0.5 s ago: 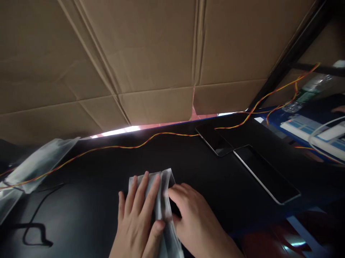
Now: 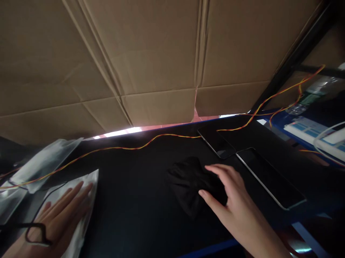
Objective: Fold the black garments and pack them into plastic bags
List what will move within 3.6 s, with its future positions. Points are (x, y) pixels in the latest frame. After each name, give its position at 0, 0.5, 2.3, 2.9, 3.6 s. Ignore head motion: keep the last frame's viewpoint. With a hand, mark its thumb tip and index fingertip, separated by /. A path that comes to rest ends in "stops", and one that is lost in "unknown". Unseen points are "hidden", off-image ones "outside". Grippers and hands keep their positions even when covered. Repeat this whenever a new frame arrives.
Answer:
frosted plastic zip bag: (114, 217) (55, 217) stops
black garment: (194, 185) (178, 182) (173, 201) (178, 200) (177, 201)
right hand: (208, 185)/(208, 169) (184, 192)/(174, 189) (199, 217)/(185, 177) (194, 187)/(187, 165) (191, 201)/(186, 170)

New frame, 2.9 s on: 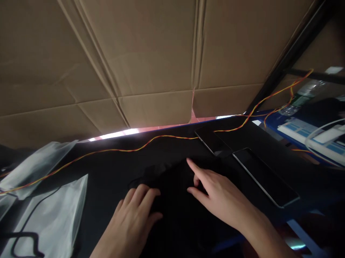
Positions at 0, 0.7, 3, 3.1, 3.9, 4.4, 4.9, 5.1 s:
black garment: (177, 202) (176, 202) (175, 217) (175, 218) (195, 207) (170, 210) (171, 206) (175, 203)
left hand: (150, 209)/(160, 194) (165, 211)/(161, 177) unknown
right hand: (193, 188)/(186, 166) (190, 203)/(185, 171) (211, 207)/(209, 195) (210, 206)/(206, 189) (241, 193)/(246, 184) (193, 191)/(182, 188) (186, 192)/(175, 184) (207, 185)/(205, 176)

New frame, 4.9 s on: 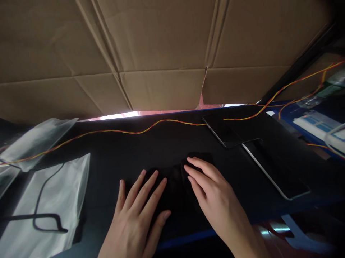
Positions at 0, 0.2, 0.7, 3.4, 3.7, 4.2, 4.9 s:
frosted plastic zip bag: (50, 205) (50, 205) (50, 205) (141, 197) (123, 186) (131, 189) (134, 199)
black garment: (175, 190) (180, 188) (184, 189) (175, 205) (175, 203) (198, 220) (180, 207)
left hand: (161, 207)/(167, 180) (149, 207)/(149, 176) (152, 214)/(156, 184) (140, 209)/(148, 196) (120, 200)/(129, 174) (146, 196)/(150, 183) (155, 210)/(166, 176)
right hand: (192, 178)/(180, 169) (215, 173)/(213, 164) (217, 176)/(228, 185) (166, 205)/(156, 203) (162, 230)/(158, 192) (200, 230)/(188, 210) (168, 219)/(160, 210)

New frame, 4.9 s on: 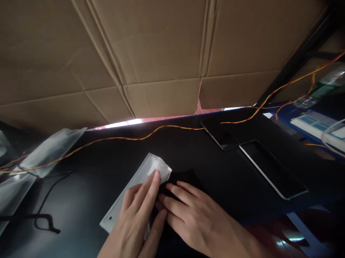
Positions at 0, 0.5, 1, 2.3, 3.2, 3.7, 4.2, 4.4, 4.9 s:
frosted plastic zip bag: (137, 199) (142, 202) (147, 191) (146, 186) (158, 182) (152, 190) (154, 206) stops
black garment: (179, 206) (183, 203) (182, 204) (186, 214) (194, 207) (190, 197) (187, 203) (185, 202) (181, 199)
left hand: (156, 208)/(164, 177) (162, 208)/(167, 176) (142, 198)/(151, 197) (155, 194)/(159, 182) (152, 193)/(164, 188) (161, 194)/(168, 198) (164, 205)/(170, 179) (172, 232)/(168, 177) outside/(167, 176)
right hand: (168, 218)/(161, 209) (172, 207)/(161, 194) (183, 207)/(171, 200) (194, 211)/(167, 204) (211, 205)/(183, 189) (185, 197)/(171, 190) (174, 237)/(165, 199) (179, 227)/(173, 219) (167, 213)/(167, 218)

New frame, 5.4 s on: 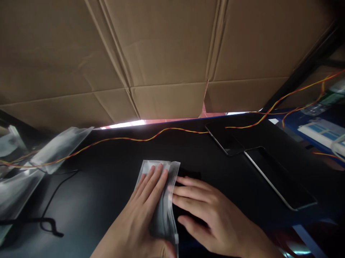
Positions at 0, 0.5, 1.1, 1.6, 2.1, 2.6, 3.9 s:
frosted plastic zip bag: (157, 206) (155, 201) (161, 204) (160, 206) (162, 207) (164, 208) (162, 205)
left hand: outside/(166, 177) outside/(175, 176) outside/(175, 184) outside/(172, 184) outside/(164, 179) outside/(165, 179) (166, 241)/(166, 183)
right hand: (177, 215)/(164, 202) (170, 204)/(160, 201) (166, 237)/(161, 230) (167, 234)/(173, 242) (170, 223)/(156, 221) (167, 206)/(156, 188) (185, 203)/(169, 199)

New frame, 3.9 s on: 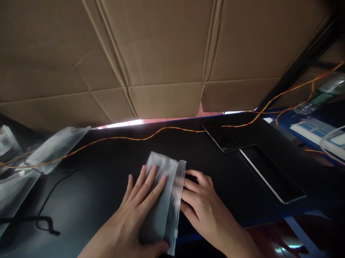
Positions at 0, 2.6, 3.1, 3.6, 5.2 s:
frosted plastic zip bag: (161, 204) (92, 190) (92, 190) (92, 190) (166, 196)
left hand: (164, 237)/(164, 180) (154, 203)/(161, 178) (180, 196)/(179, 171) (179, 194)/(177, 172) (175, 202)/(170, 172)
right hand: (182, 199)/(167, 196) (202, 190)/(194, 173) (195, 192)/(182, 172) (194, 191)/(181, 173) (183, 165)/(185, 180)

